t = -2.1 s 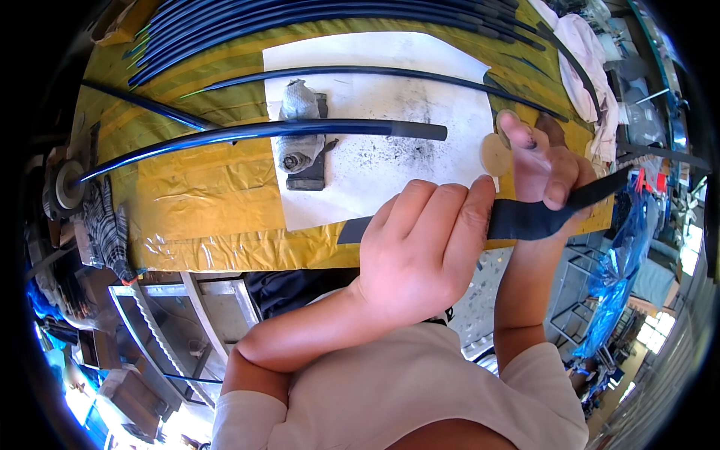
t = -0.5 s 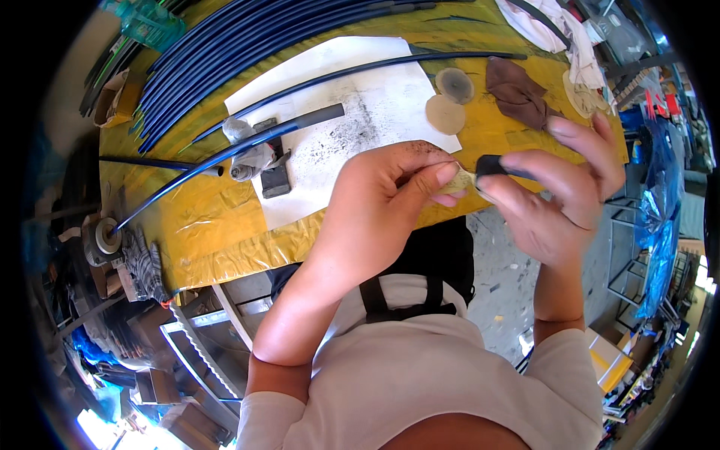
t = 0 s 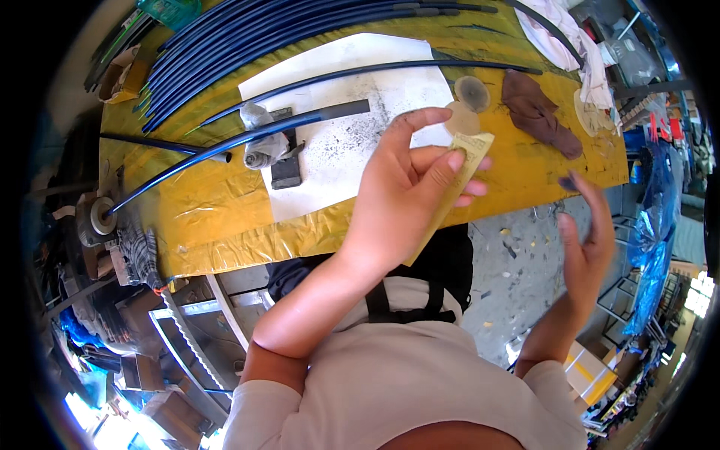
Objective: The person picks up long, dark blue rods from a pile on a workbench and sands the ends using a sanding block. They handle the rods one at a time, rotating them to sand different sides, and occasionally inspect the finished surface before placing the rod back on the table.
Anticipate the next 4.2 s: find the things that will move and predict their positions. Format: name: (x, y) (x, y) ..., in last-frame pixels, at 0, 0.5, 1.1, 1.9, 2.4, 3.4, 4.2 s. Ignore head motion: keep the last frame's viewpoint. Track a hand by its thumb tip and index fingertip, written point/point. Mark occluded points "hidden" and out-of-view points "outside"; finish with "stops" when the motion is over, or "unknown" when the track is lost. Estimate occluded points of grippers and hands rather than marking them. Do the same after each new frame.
black and yellow sandpaper strip: (450, 191) (403, 168) (384, 165) (381, 171) (369, 171) (373, 173) (375, 170)
left hand: (459, 151)/(448, 120) (393, 133)/(426, 148) (374, 127)/(401, 142) (374, 128)/(397, 142) (359, 129)/(384, 140) (366, 131)/(390, 140) (367, 128)/(393, 144)
right hand: (559, 215)/(572, 179) (409, 103)/(400, 89) (372, 124)/(366, 100) (367, 127)/(365, 106) (356, 128)/(351, 103) (362, 126)/(356, 103) (360, 128)/(358, 104)

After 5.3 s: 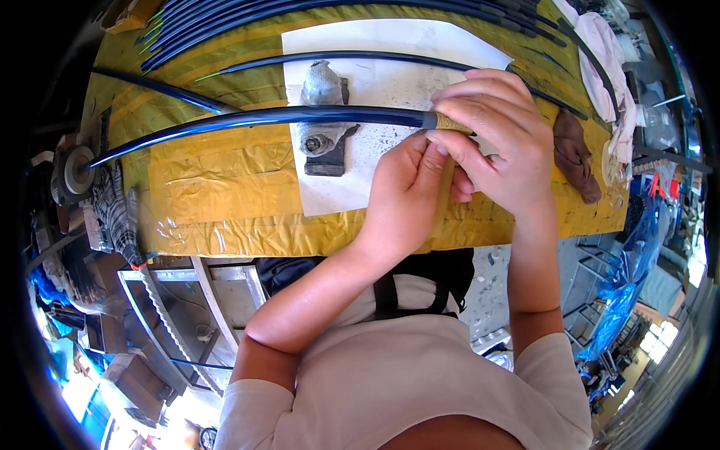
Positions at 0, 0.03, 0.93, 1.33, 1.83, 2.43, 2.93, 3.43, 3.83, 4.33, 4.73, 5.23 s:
black and yellow sandpaper strip: (443, 186) (446, 186) (440, 181) (434, 179) (455, 183) (448, 181) (437, 178) (472, 183) (493, 188) (498, 185) (531, 175) (559, 217)
left hand: (445, 137)/(464, 158) (447, 137)/(465, 158) (438, 134)/(460, 151) (432, 134)/(455, 148) (451, 136)/(471, 154) (444, 133)/(465, 152) (429, 130)/(452, 149) (466, 138)/(487, 156) (484, 140)/(509, 154) (477, 145)/(501, 149) (527, 189)/(516, 153) (471, 230)/(474, 213)
right hand: (439, 134)/(451, 110) (441, 134)/(453, 110) (437, 128)/(443, 105) (428, 126)/(436, 105) (450, 130)/(459, 108) (443, 128)/(451, 106) (421, 127)/(433, 105) (460, 135)/(468, 106) (492, 156)/(499, 98) (497, 175)/(534, 110) (513, 191)/(521, 188) (575, 180)/(586, 161)

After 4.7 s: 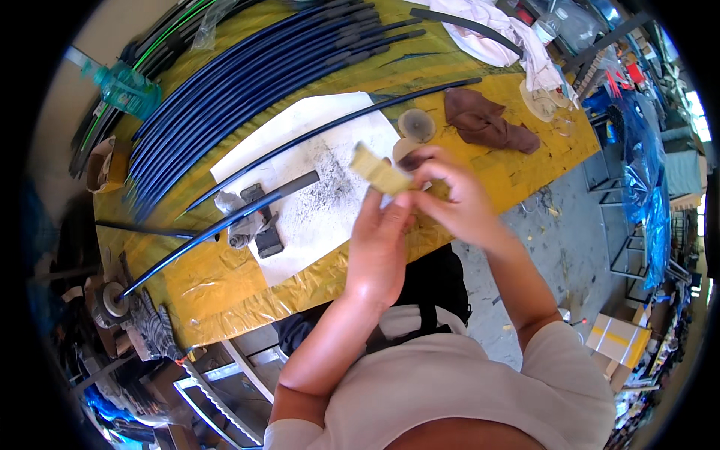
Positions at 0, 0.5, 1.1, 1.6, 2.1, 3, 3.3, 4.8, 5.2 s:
black and yellow sandpaper strip: (391, 180) (467, 184) stops
dark blue rod with sanded end: (223, 224) (223, 224) (207, 228) (273, 198) (225, 266) (210, 270) (210, 248) (239, 128) (290, 219)
thick dark blue rod: (152, 231) (152, 231) (152, 231) (152, 231) (152, 231) (152, 231) (152, 231) (139, 228) (69, 285)
brown cloth: (486, 121) (475, 117) (577, 123) (620, 157) (422, 248) (320, 276) (517, 165) (516, 148) (516, 148)
left hand: (400, 192)/(396, 165) (354, 251)/(365, 236) (152, 260)/(171, 230) (172, 199)/(177, 186) (102, 257)/(106, 267) (89, 278)/(101, 279) (80, 288)/(90, 292) (187, 225)/(168, 238) (82, 274)/(85, 261)
right hand: (411, 196)/(420, 189) (500, 141)/(498, 117) (609, 115)/(595, 100) (608, 156)/(599, 133) (412, 250)/(422, 228) (341, 299)/(309, 241) (515, 141)/(521, 116) (503, 189)/(480, 196) (531, 219)/(516, 219)

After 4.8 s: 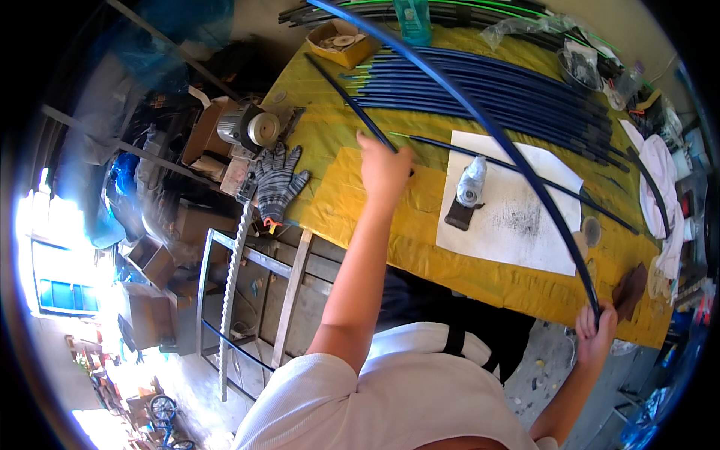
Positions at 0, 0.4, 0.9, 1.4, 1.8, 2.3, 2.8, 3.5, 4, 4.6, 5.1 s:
dark blue rod with sanded end: (489, 124) (455, 215) (470, 208) (481, 204) (496, 219) hidden hidden hidden (462, 135) (415, 160) (392, 148)
thick dark blue rod: (354, 107) (280, 68) (278, 53) (255, 65) (257, 44) (632, 216) (563, 165) (479, 234) (514, 274) (534, 306) (552, 294)
left hand: (400, 145)/(370, 137) (310, 76)/(326, 73) (301, 56)/(320, 50) (283, 60)/(303, 53) (314, 46)/(336, 42) (539, 296)/(536, 277) (344, 105)/(310, 65) (328, 58)/(330, 74) (410, 49)/(437, 64) (344, 95)/(365, 95) (323, 91)/(335, 92)
right hand: (612, 311)/(596, 306) (600, 352)/(590, 346) (595, 359)/(586, 351) (591, 357)/(583, 349) (593, 372)/(585, 353) (576, 330)/(609, 274) (623, 314)/(637, 317) (557, 361)/(566, 359) (534, 372)/(526, 380) (575, 364)/(596, 354) (610, 368)/(626, 358)

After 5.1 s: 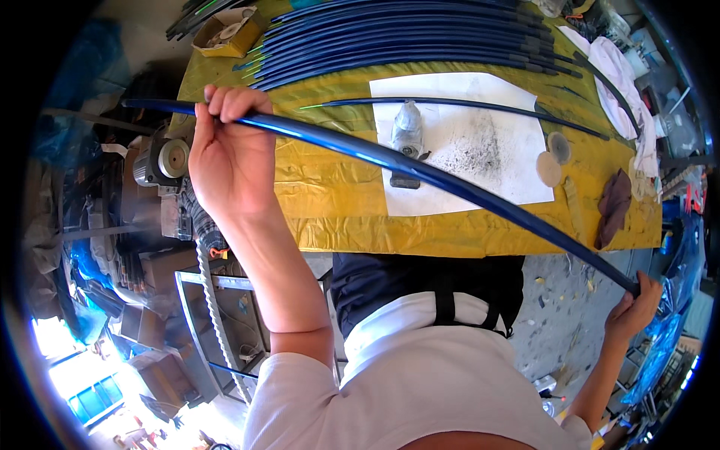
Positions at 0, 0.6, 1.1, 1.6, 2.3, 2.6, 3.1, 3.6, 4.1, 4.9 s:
dark blue rod with sanded end: (298, 130) (366, 43) (326, 106) (532, 226) (547, 272) (555, 279) (569, 283) (565, 294) (562, 297) hidden
thick dark blue rod: (534, 225) (543, 218) (534, 131) (642, 175) (648, 187) (653, 193) (659, 205) (664, 227) (659, 229) (557, 149)
left hand: (199, 101)/(209, 96) (384, 63)/(479, 134) (259, 89)/(289, 61) (521, 239)/(534, 231) (532, 312)/(533, 278) (539, 316)/(542, 281) (559, 304)/(556, 297) (558, 308)/(540, 331) (554, 311)/(537, 332) (525, 278)/(533, 266)
right hand: (620, 291)/(633, 276) (575, 291)/(576, 282) (692, 205)/(695, 210) unknown

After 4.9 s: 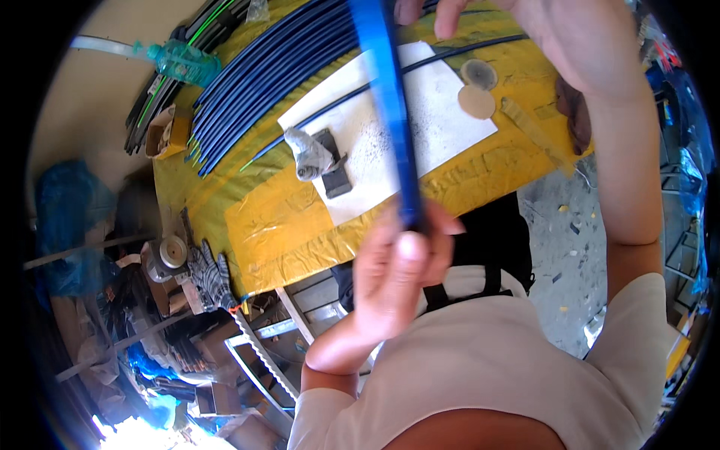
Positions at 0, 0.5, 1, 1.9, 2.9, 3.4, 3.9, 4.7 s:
thick dark blue rod: (388, 96) (125, 177) (104, 191) (78, 219) (65, 292) (67, 286) (210, 247) (271, 393)
thin blue rod with green tip: (366, 88) (388, 84) (394, 88) (391, 116) (388, 116) (407, 125) hidden hidden
left hand: (406, 247)/(444, 223) (204, 248)/(224, 218) (174, 243)/(191, 215) (96, 201)/(106, 196) (73, 260)/(84, 240) (83, 257)/(98, 228) (89, 327)/(63, 225) (305, 379)/(295, 382)

